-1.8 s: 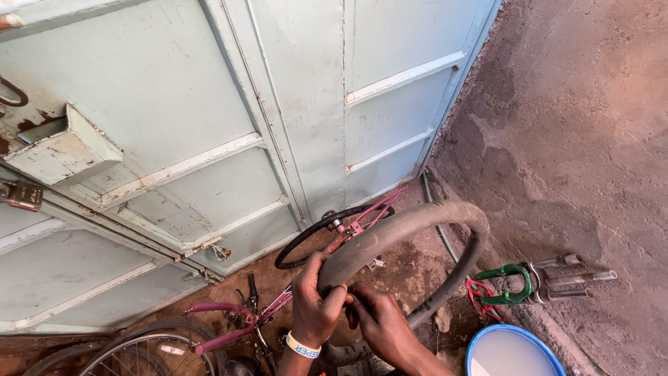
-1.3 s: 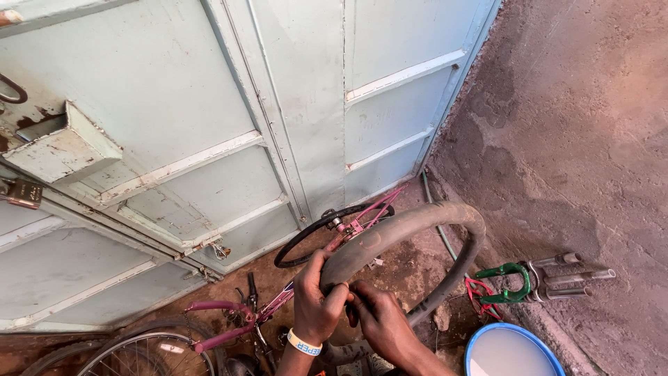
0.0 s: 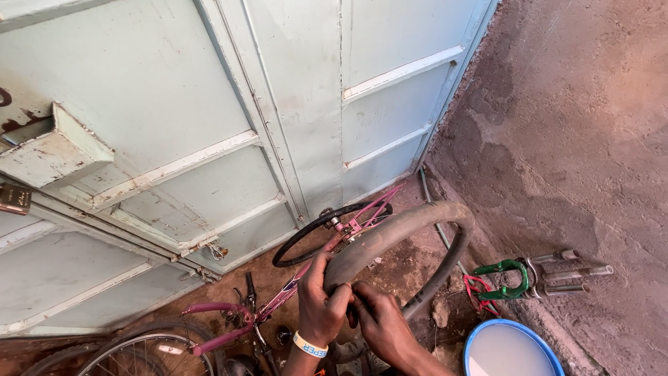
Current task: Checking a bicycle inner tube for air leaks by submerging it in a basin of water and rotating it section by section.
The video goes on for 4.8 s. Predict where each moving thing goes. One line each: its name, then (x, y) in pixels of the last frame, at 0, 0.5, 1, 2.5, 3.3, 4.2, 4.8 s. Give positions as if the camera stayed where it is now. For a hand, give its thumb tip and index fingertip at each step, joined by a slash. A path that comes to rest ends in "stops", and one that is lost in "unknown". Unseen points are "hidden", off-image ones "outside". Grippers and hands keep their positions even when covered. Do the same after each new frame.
grey bicycle inner tube: (402, 223) (394, 224) (376, 209) (375, 212) (370, 222) (379, 225) (376, 225)
left hand: (342, 289)/(344, 273) (344, 290)/(340, 276) (333, 277)/(335, 258) (334, 280)/(332, 272) (341, 282)/(334, 269) (350, 281)/(342, 271) (347, 280)/(337, 275)
right hand: (349, 294)/(348, 310) (349, 291)/(348, 309) (344, 290)/(337, 300) (345, 293)/(347, 309) (357, 298)/(349, 302) (363, 301)/(355, 302) (362, 302)/(354, 303)

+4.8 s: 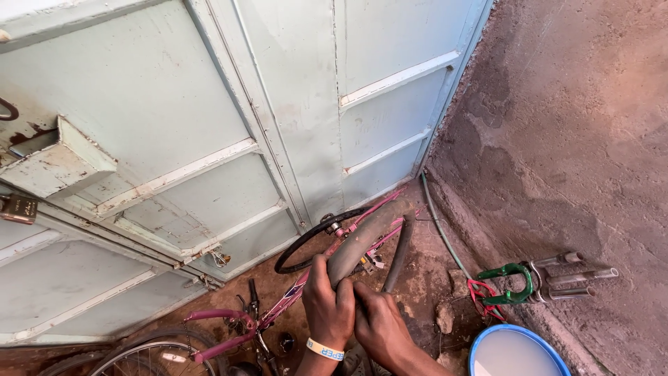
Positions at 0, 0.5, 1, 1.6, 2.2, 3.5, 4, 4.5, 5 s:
grey bicycle inner tube: (371, 230) (371, 229) (368, 229) (367, 231) (366, 232) (367, 238) (366, 241) (365, 240) (367, 247)
left hand: (342, 285)/(332, 279) (342, 283)/(333, 275) (339, 282)/(329, 277) (336, 281)/(326, 277) (335, 280)/(327, 273) (342, 282)/(336, 275) (344, 278)/(339, 270) (350, 274)/(345, 264) (359, 273)/(355, 264)
right hand: (357, 306)/(350, 307) (356, 302)/(344, 302) (353, 302)/(343, 302) (350, 301)/(341, 302) (348, 300)/(340, 301) (355, 302)/(345, 303) (354, 299)/(347, 300) (358, 293)/(353, 297) (367, 292)/(361, 295)

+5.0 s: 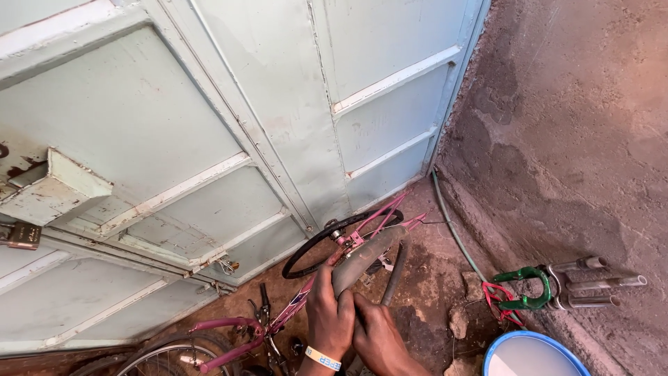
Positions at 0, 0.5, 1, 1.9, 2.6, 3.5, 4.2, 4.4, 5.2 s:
grey bicycle inner tube: (368, 254) (380, 266) (405, 268) (392, 244) (430, 294) (421, 285) (427, 222) (399, 209) (383, 230)
red-handled screwdriver: hidden hidden hidden hidden (437, 333) outside (463, 212) (444, 234) (375, 317)
left hand: (343, 295)/(339, 285) (365, 296)/(359, 287) (395, 281)/(392, 273) (358, 187)/(344, 182) (364, 289)/(356, 276) (406, 341)/(404, 332) (419, 225)/(419, 224) (406, 219)/(386, 202) (375, 320)/(378, 315)
right hand: (351, 314)/(345, 317) (373, 317)/(363, 314) (403, 305)/(389, 301) (469, 301)/(459, 301) (444, 293)/(443, 298) outside (439, 222)/(441, 206) (424, 209)/(430, 200) (383, 326)/(376, 323)

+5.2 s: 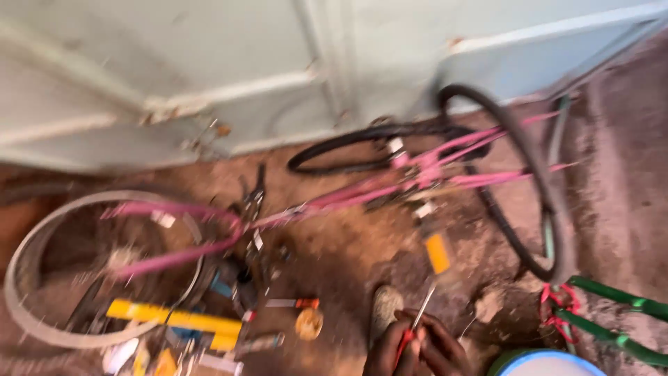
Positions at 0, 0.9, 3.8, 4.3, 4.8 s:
red-handled screwdriver: (414, 324) outside hidden hidden hidden
left hand: (415, 341)/(423, 328) outside outside unknown
right hand: (418, 332)/(405, 314) outside unknown

